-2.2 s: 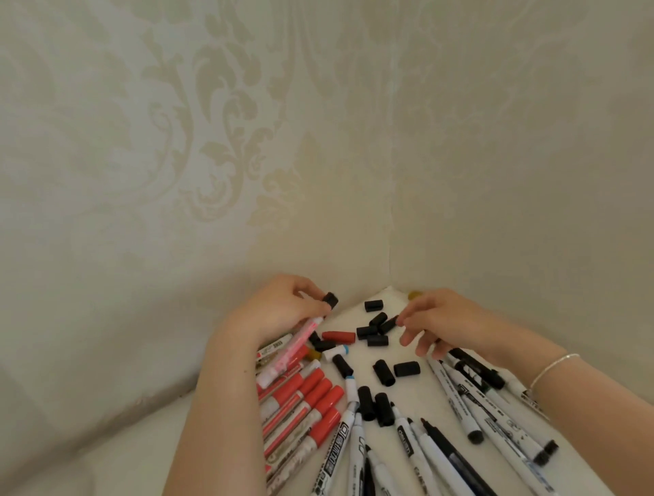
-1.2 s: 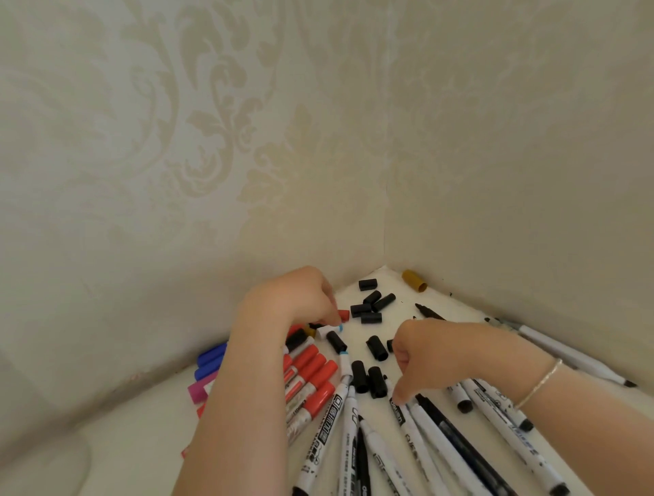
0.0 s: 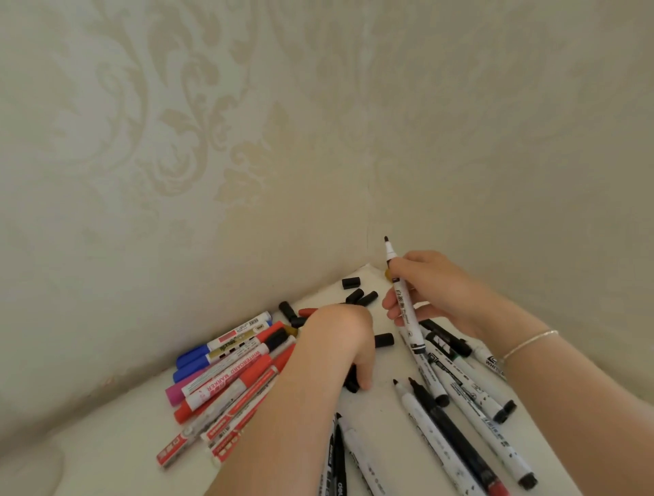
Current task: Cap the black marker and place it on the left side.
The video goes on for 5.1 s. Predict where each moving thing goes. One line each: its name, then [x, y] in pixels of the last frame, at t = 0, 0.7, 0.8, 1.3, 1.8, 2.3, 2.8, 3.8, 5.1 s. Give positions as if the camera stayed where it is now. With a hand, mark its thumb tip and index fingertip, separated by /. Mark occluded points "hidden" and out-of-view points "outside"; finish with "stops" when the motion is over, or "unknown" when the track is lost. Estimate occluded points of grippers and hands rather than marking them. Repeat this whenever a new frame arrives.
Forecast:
slim white marker with black label: [405, 301] [378, 273] [378, 277] [383, 285] [376, 292] [410, 298] [402, 293] [404, 291] [386, 276]
black marker cap: [334, 322] [326, 254] [331, 258] hidden hidden hidden hidden hidden [344, 264]
wide black marker cap: [383, 341] [383, 341] [383, 341] [383, 341] [383, 341] [383, 341] [384, 326] [402, 367] [402, 367]
left hand: [369, 379]/[359, 347] [345, 265]/[345, 249] [348, 271]/[354, 256] [350, 273]/[352, 285] [353, 279]/[350, 287] [352, 325]/[353, 320] [368, 347]/[371, 335] [363, 340]/[371, 318] [347, 274]/[351, 257]
right hand: [389, 273]/[384, 281] [366, 276]/[350, 273] [363, 277]/[349, 275] [360, 290]/[364, 283] [359, 294]/[365, 291] [395, 298]/[399, 295] [388, 291]/[393, 289] [392, 287]/[396, 282] [370, 276]/[356, 263]

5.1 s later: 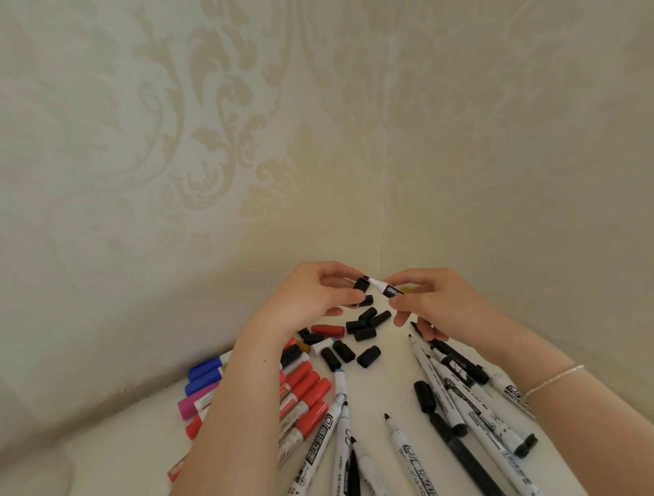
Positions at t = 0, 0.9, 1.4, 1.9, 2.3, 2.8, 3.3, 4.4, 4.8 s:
slim white marker with black label: [409, 301] [409, 303] [399, 290] [381, 292] [375, 290] [369, 293] [372, 289] [364, 282] [372, 306]
black marker cap: [362, 284] [321, 282] [321, 277] [321, 273] [321, 269] [321, 267] [324, 267] [336, 261] [341, 249]
left hand: [365, 294]/[369, 277] [350, 286]/[352, 292] [341, 318]/[347, 320] [345, 307]/[342, 293] [313, 263]/[321, 264] [320, 260]/[313, 254] [332, 271]/[338, 256] [341, 262]/[343, 250] [347, 253]/[347, 239]
right hand: [388, 297]/[374, 284] [391, 305]/[401, 298] [395, 302]/[380, 295] [366, 311]/[362, 300] [355, 277]/[349, 286] [354, 289]/[352, 300] [357, 288]/[353, 295] [353, 277]/[358, 277] [349, 282]/[360, 290]

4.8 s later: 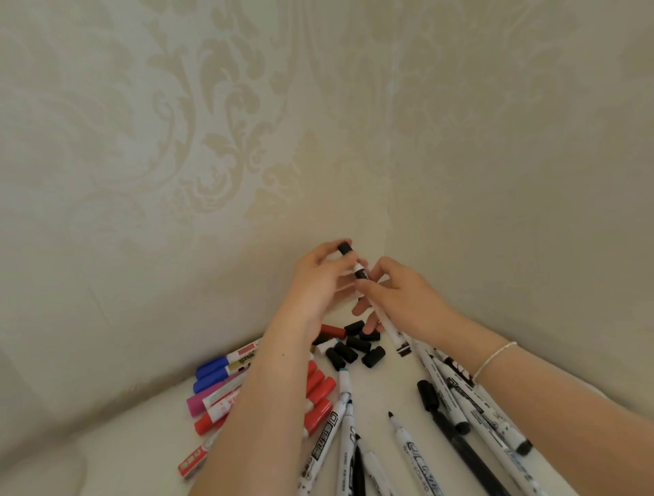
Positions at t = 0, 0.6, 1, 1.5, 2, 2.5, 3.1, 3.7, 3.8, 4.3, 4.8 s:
slim white marker with black label: [377, 305] [352, 310] [363, 309] [260, 352] [197, 388] [206, 378] stops
white marker with faint print: [376, 469] [376, 469] [376, 469] [376, 469] [388, 473] [394, 470] [387, 373] [414, 307] [409, 305] [396, 301] [389, 292]
black marker cap: [345, 250] [328, 250] [345, 256] [296, 313] hidden hidden hidden hidden hidden hidden hidden
black marker cap: [345, 352] [345, 352] [345, 352] [345, 352] [345, 352] [345, 352] [348, 354] [359, 324] [351, 300] [341, 279] [332, 259]
left hand: [352, 254]/[351, 240] [338, 253]/[339, 245] [356, 264]/[357, 248] [292, 332]/[294, 316] [287, 321]/[298, 315] [343, 330]/[349, 326] [338, 346]/[347, 336] [360, 335]/[351, 323] [359, 312]/[344, 300] [349, 290]/[350, 274] [331, 258]/[339, 251]
right hand: [354, 282]/[364, 290] [348, 282]/[355, 291] [350, 278]/[359, 287] [367, 441]/[395, 430] [376, 432]/[388, 428] [366, 416]/[382, 396] [374, 348]/[385, 341] [398, 286]/[394, 282] [390, 287]/[382, 283] [374, 291]/[369, 286] [370, 283]/[366, 275]

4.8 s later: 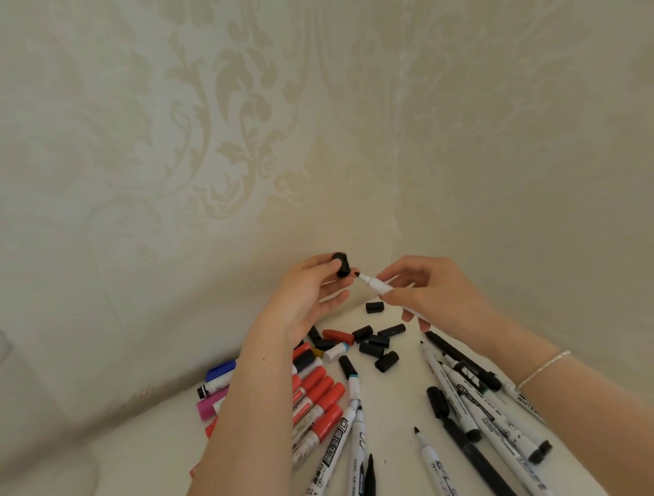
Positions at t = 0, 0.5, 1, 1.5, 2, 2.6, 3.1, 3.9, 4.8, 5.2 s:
white marker with faint print: [399, 298] [403, 289] [401, 296] [393, 290] [392, 295] [399, 306] [277, 364] [246, 389] stops
white marker with black lettering: [435, 466] [435, 466] [435, 466] [435, 466] [435, 466] [435, 466] [435, 466] [415, 346] [423, 304] [422, 293]
black marker cap: [341, 265] [353, 268] [347, 287] [342, 272] [355, 281] [367, 270] [300, 335] hidden hidden hidden
black marker cap: [386, 361] [386, 361] [386, 361] [386, 361] [386, 361] [386, 361] [386, 361] [386, 361] [373, 269] [362, 266]
left hand: [340, 263]/[348, 257] [361, 280]/[365, 258] [361, 293]/[370, 281] [342, 266]/[357, 274] [361, 279]/[369, 287] [384, 281]/[390, 287] [290, 358]/[277, 337] [349, 325]/[354, 321] [366, 266]/[375, 263] [365, 272]/[372, 257]
right hand: [380, 289]/[375, 281] [391, 284]/[378, 273] [393, 296]/[375, 287] [382, 287]/[370, 280] [382, 294]/[371, 288] [374, 290]/[382, 289] [386, 420]/[393, 406] [393, 319]/[414, 305] [397, 293]/[393, 281] [411, 295]/[398, 275]

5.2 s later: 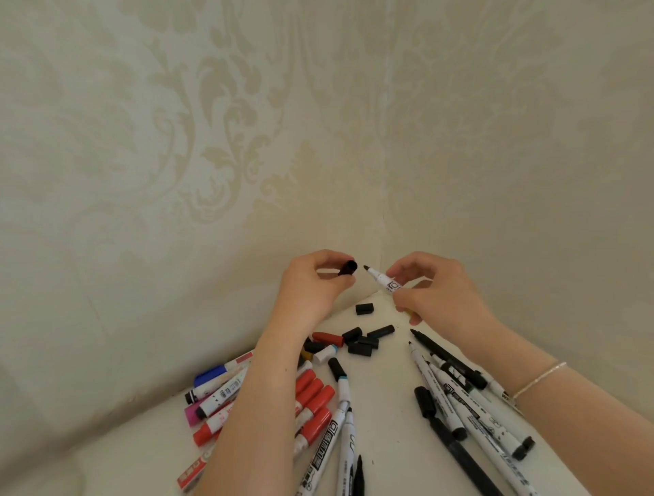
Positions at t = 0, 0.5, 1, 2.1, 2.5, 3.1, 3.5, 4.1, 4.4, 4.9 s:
white marker with black lettering: [404, 295] [398, 301] [385, 298] [250, 368] [271, 406] [277, 423] [287, 406] stops
black marker with red end: [466, 458] [466, 458] [466, 458] [466, 458] [448, 459] [408, 369] [415, 337] [415, 341] [428, 335] [445, 352]
red marker cap: [327, 339] [327, 339] [327, 339] [327, 339] [327, 339] [327, 339] [327, 339] [346, 321] [377, 302] [382, 292]
black marker cap: [347, 268] [360, 283] [347, 278] [287, 322] [297, 372] [299, 381] [301, 388] stops
left hand: [352, 274]/[359, 259] [365, 288]/[378, 277] [367, 263]/[365, 291] [300, 323]/[298, 314] [310, 381]/[316, 357] [332, 356]/[336, 351] [314, 318]/[329, 315] [347, 322]/[349, 321] [378, 311]/[376, 297] [393, 337]/[399, 331]
right hand: [397, 296]/[384, 277] [393, 304]/[374, 290] [365, 292]/[361, 289] [456, 433]/[432, 398] [440, 469]/[430, 439] [401, 370]/[395, 361] [408, 330]/[397, 320] [408, 332]/[392, 311] [419, 329]/[404, 310] [402, 343]/[399, 337]

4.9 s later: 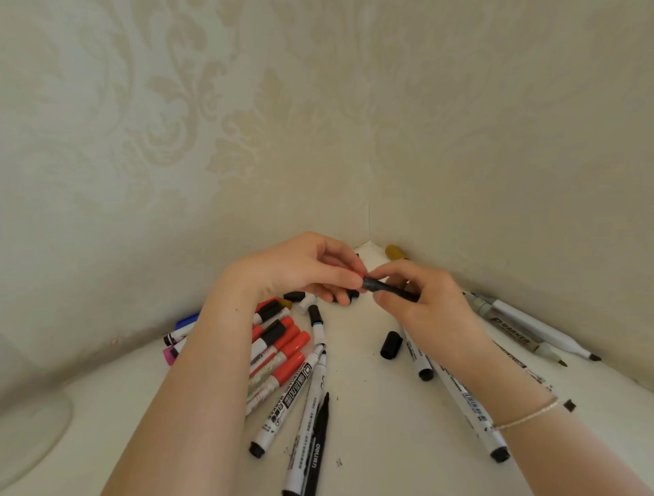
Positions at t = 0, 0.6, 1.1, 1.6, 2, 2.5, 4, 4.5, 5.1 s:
black marker with red end: [393, 289] [390, 261] [230, 326] [189, 349] [189, 349] [189, 349] hidden hidden hidden
red marker cap: [350, 235] [354, 220] [277, 287] [261, 303] [261, 303] hidden hidden hidden hidden
white marker with black end: [306, 426] [306, 426] [306, 426] [306, 426] [305, 432] [326, 364] [341, 286] [338, 283] [286, 264]
wide black marker cap: [390, 345] [390, 345] [389, 346] [379, 326] [395, 295] [392, 288] [381, 273] [381, 272] [355, 358]
left hand: [362, 282]/[369, 276] [382, 231]/[369, 229] [285, 297]/[284, 285] [280, 287]/[276, 279] [329, 387]/[309, 383] [347, 333]/[325, 342] [371, 276]/[381, 279] [370, 275]/[381, 273] [318, 250]/[315, 268]
right hand: [371, 288]/[365, 281] [384, 267]/[384, 256] [386, 330]/[373, 314] [376, 324]/[363, 310] [388, 296]/[383, 283] [392, 289]/[392, 273] [392, 269]/[393, 262] [393, 266]/[393, 260] [347, 337]/[330, 337]

